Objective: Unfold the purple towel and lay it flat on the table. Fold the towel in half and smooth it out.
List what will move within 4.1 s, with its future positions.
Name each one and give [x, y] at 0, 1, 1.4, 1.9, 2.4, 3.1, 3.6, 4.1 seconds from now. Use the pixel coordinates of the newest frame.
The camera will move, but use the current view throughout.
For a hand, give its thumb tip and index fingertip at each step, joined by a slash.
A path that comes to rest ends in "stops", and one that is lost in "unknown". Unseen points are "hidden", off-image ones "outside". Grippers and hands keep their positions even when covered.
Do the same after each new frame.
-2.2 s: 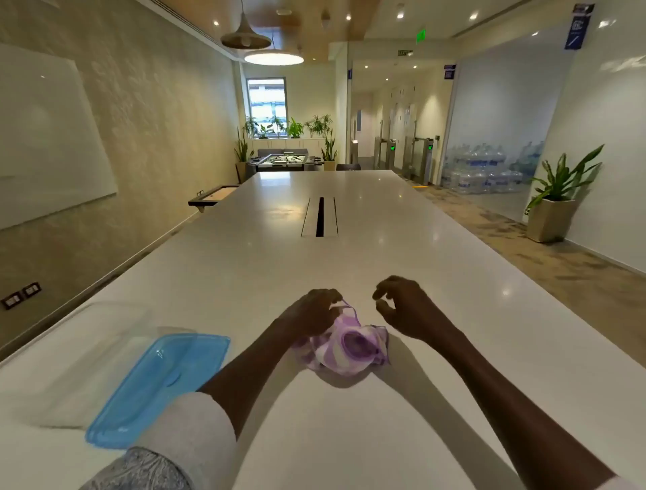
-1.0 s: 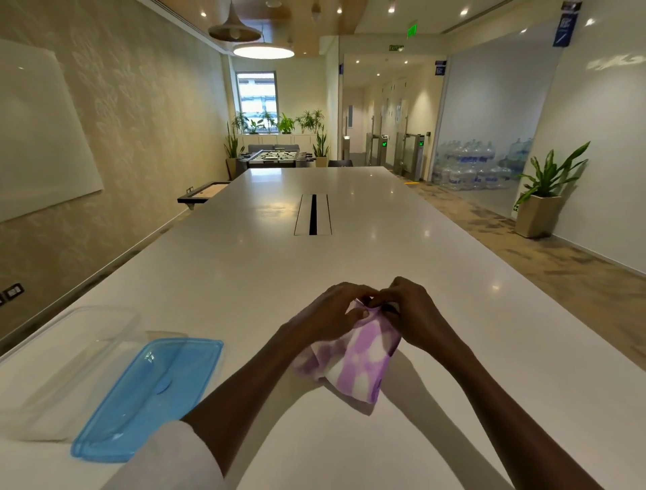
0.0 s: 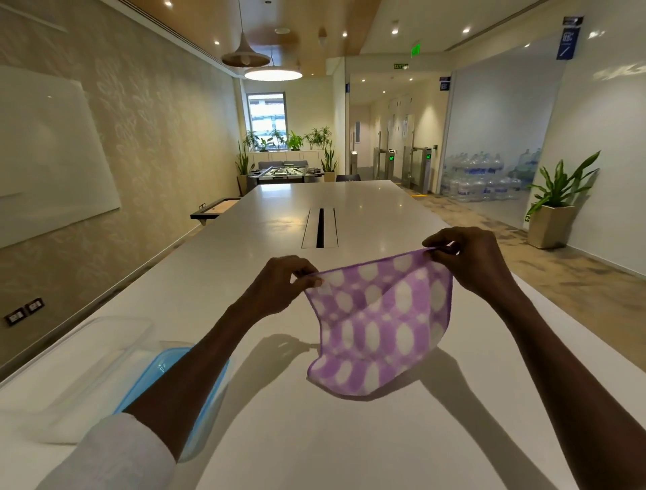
purple and white patterned towel: [378, 321] [364, 222] [357, 299] [343, 363] [338, 356] [341, 371] stops
left hand: [319, 282]/[317, 280] [265, 95]/[271, 98] [271, 130]/[281, 133] [292, 262]/[284, 266] [296, 280]/[293, 282] [329, 332]/[323, 316] [345, 354]/[330, 329] [344, 397]/[335, 367]
right hand: [430, 254]/[425, 243] [483, 73]/[471, 66] [443, 122]/[433, 119] [389, 250]/[389, 250] [378, 281]/[377, 283] [356, 318]/[361, 312] [358, 359]/[359, 330] [359, 392]/[358, 369]

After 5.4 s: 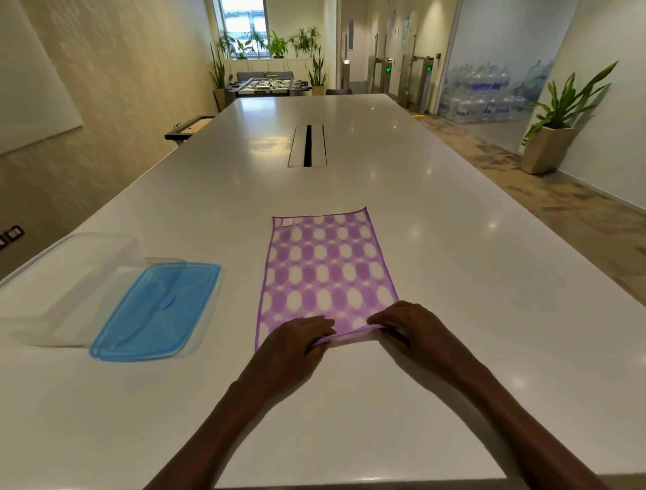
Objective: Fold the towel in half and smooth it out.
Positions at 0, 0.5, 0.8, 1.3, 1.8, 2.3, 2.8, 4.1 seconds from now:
purple and white patterned towel: [325, 275] [327, 273] [331, 275] [338, 304] [327, 304] [325, 303] [323, 301] [320, 286]
left hand: [327, 339]/[337, 329] [272, 316]/[285, 308] [257, 275]/[273, 270] [252, 249]/[269, 260] [261, 260]/[265, 270] [256, 261]/[257, 265] [257, 258]/[251, 266] [307, 283]/[300, 264]
right hand: [382, 328]/[371, 325] [417, 308]/[408, 305] [438, 276]/[424, 279] [415, 245]/[406, 253] [366, 248]/[367, 253] [363, 245]/[365, 249] [361, 244]/[370, 248] [317, 288]/[314, 263]

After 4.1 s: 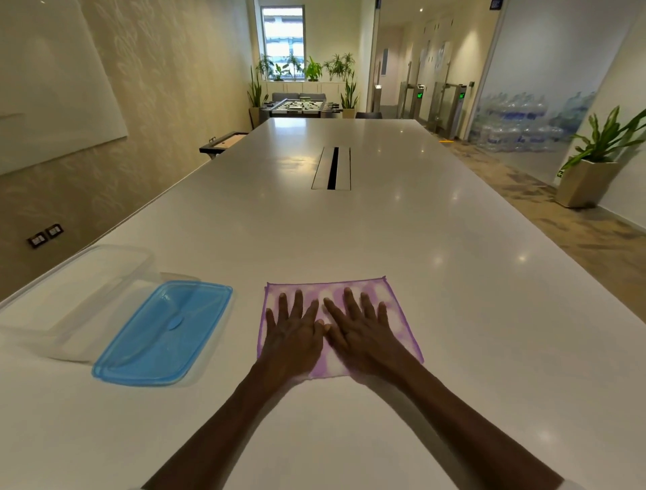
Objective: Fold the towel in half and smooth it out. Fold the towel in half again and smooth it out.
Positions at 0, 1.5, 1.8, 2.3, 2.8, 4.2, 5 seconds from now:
purple and white patterned towel: [333, 323] [337, 328] [347, 326] [333, 332] [312, 318] [309, 326] [311, 332]
left hand: [320, 318]/[315, 296] [349, 345]/[325, 307] [364, 344]/[337, 308] [343, 261]/[352, 287] [300, 263]/[296, 274] [300, 273]/[305, 265] [333, 303]/[336, 286]
right hand: [329, 326]/[328, 297] [403, 353]/[425, 366] [418, 338]/[431, 352] [358, 322]/[353, 317] [298, 352]/[298, 354] [298, 344]/[312, 322] [281, 360]/[324, 319]

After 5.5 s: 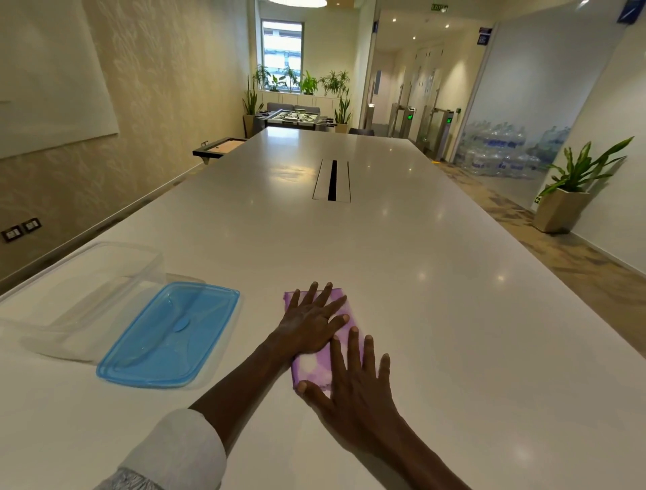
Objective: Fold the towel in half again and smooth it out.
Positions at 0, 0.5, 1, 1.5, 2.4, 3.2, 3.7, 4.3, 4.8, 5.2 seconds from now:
purple and white patterned towel: [323, 338] [323, 338] [320, 340] [323, 343] [335, 325] [334, 322] [334, 321] [337, 319] [348, 325] [348, 325]
left hand: [344, 317]/[343, 293] [351, 334]/[349, 309] [340, 332]/[348, 315] [333, 327]/[345, 325] [316, 292]/[318, 305] [316, 296]/[315, 300] [316, 294]/[318, 297] [320, 296]/[319, 299] [316, 289]/[318, 285] [344, 300]/[330, 286]
right hand: [304, 384]/[337, 332] [360, 374]/[363, 339] [349, 378]/[339, 364] [346, 376]/[335, 367] [355, 298]/[353, 305] [349, 301]/[350, 308] [351, 300]/[352, 307] [354, 299]/[354, 303] [319, 323]/[325, 296] [324, 335]/[330, 292]

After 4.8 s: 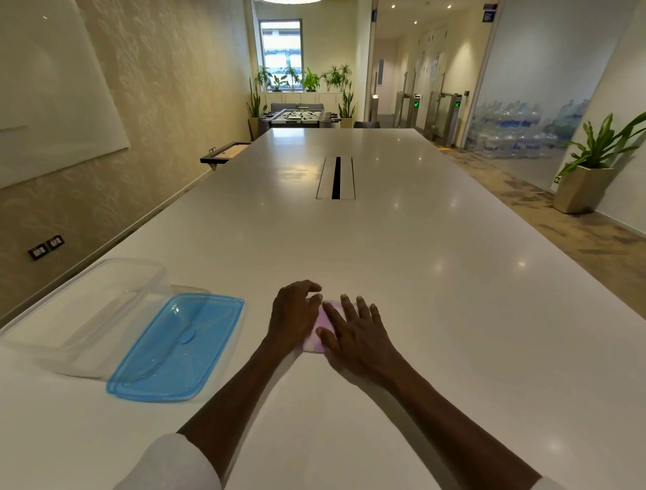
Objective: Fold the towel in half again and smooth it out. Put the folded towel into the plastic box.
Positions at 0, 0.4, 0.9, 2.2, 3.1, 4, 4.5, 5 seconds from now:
purple and white patterned towel: [327, 328] [327, 328] [327, 328] [327, 328] [348, 343] [354, 326] [257, 300] [104, 277]
left hand: [319, 293]/[320, 289] [346, 303]/[333, 289] [344, 314]/[329, 297] [346, 318]/[335, 299] [319, 312]/[305, 309] [340, 309]/[342, 309] [264, 282]/[265, 288] [112, 259]/[122, 272]
right hand: [321, 329]/[328, 300] [328, 340]/[332, 296] [324, 351]/[336, 298] [352, 324]/[355, 300] [365, 315]/[378, 332] [367, 318]/[365, 322] [295, 297]/[291, 300] [157, 274]/[167, 279]

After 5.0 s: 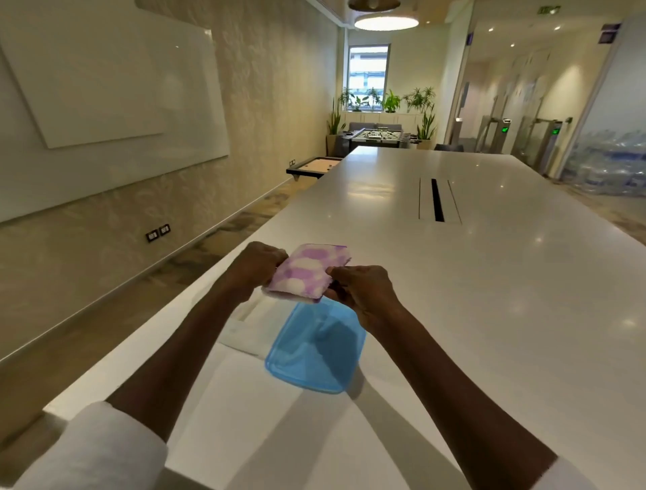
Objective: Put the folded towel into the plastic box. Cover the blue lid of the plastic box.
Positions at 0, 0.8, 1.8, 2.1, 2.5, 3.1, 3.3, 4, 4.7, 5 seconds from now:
purple and white patterned towel: [307, 271] [253, 288] [248, 307] [256, 305] stops
blue plastic lid: [318, 341] [318, 341] [318, 341] [318, 341] [318, 341] [318, 341] [335, 345] [398, 322] [434, 275] [452, 296]
left hand: [282, 255]/[287, 267] [218, 278]/[219, 279] [226, 271]/[229, 277] [225, 270]/[229, 279] [261, 249]/[251, 235] [330, 295]/[332, 303] [329, 303]/[326, 319] [365, 296]/[375, 301] [399, 258]/[411, 248] [398, 275]/[412, 254]
right hand: [328, 273]/[330, 279] [256, 275]/[275, 260] [254, 308]/[255, 304] [264, 277]/[256, 274] [330, 266]/[322, 265] [356, 339]/[373, 337] [373, 341]/[386, 337] [449, 327]/[454, 334] [494, 292]/[468, 298] [485, 300]/[479, 301]

